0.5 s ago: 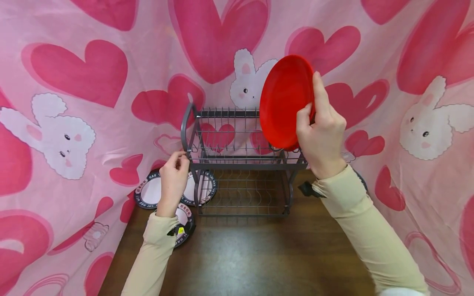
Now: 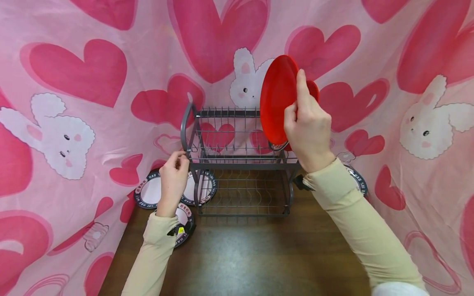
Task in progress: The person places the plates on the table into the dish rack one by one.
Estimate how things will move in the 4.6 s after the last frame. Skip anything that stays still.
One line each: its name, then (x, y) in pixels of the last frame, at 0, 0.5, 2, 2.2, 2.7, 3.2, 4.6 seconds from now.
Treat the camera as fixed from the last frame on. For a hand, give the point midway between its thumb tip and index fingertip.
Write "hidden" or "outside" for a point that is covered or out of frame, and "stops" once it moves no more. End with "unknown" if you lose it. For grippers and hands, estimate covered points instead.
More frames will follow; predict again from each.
red plate: (281, 100) (275, 104) (269, 115) (268, 114) (268, 115) (268, 115) (272, 117)
right hand: (295, 84) (287, 87) (275, 96) (275, 96) (275, 94) (281, 90) (286, 92)

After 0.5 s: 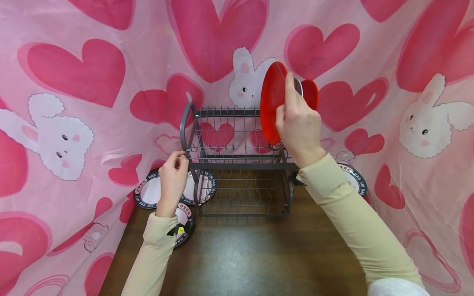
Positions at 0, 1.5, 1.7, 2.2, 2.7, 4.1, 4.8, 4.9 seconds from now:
red plate: (275, 104) (268, 114) (268, 114) (267, 114) (267, 115) (271, 116) stops
right hand: (286, 86) (274, 95) (274, 95) (275, 94) (280, 89) (286, 91) (290, 98) (292, 102)

